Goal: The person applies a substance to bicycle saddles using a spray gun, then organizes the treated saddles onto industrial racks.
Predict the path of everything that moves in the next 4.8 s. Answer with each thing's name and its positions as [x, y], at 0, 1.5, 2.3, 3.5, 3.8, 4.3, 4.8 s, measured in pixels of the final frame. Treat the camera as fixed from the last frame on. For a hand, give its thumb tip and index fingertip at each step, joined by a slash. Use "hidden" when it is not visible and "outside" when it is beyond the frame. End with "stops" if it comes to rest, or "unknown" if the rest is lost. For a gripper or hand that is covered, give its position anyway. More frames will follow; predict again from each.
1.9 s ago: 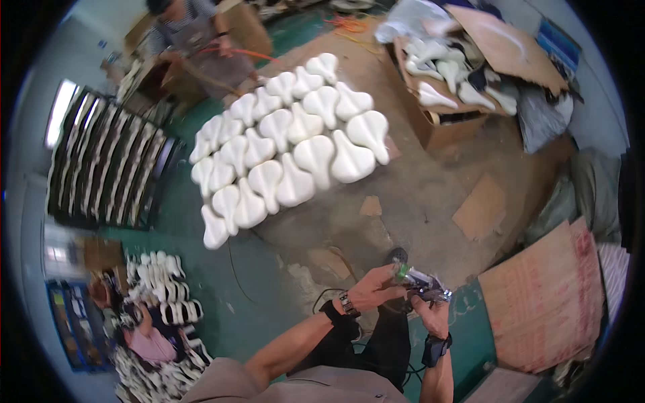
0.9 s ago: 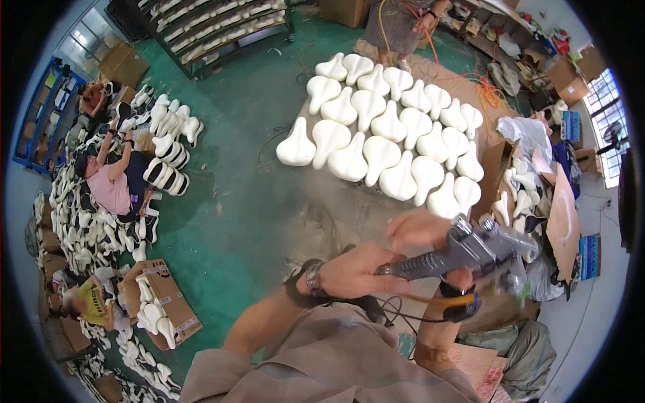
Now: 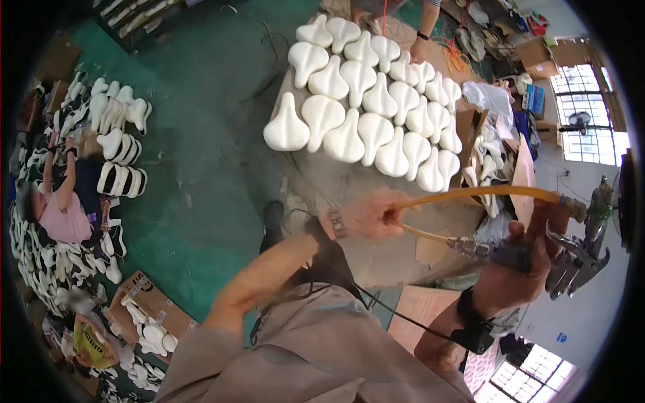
metal spray gun with green nozzle: [569, 257] [353, 219] [365, 236] [444, 217] [455, 233] [447, 257] [454, 259]
yellow spray gun hoses: [443, 195] [271, 226] [280, 226] [328, 235] [335, 243] [329, 257] [336, 263]
left hand: [402, 234]/[418, 207] [253, 239]/[238, 246] [258, 240]/[243, 246] [313, 250]/[301, 253] [313, 255]/[302, 256] [306, 270]/[291, 272] [319, 273]/[305, 276]
right hand: [545, 249]/[562, 212] [356, 231]/[350, 187] [369, 248]/[362, 207] [444, 231]/[446, 195] [452, 248]/[458, 215] [448, 268]/[452, 238] [452, 269]/[459, 241]

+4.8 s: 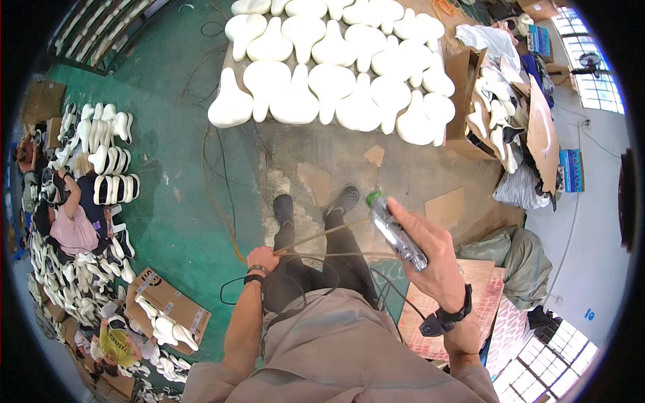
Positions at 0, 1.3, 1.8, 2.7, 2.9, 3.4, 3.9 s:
metal spray gun with green nozzle: [396, 232] [495, 197] [490, 207] [508, 215] [501, 216] [507, 219] [520, 227]
yellow spray gun hoses: [304, 240] [357, 237] [359, 226] [372, 239] [373, 242] [372, 235] [386, 241]
left hand: [284, 253]/[271, 256] [340, 255]/[324, 261] [331, 242]/[323, 243] [340, 254]/[330, 255] [342, 256]/[333, 255] [345, 251]/[333, 253] [348, 258]/[338, 258]
right hand: [401, 248]/[395, 201] [492, 212]/[498, 176] [490, 219]/[491, 188] [505, 229]/[512, 197] [500, 229]/[505, 198] [504, 232]/[514, 200] [514, 239]/[525, 213]

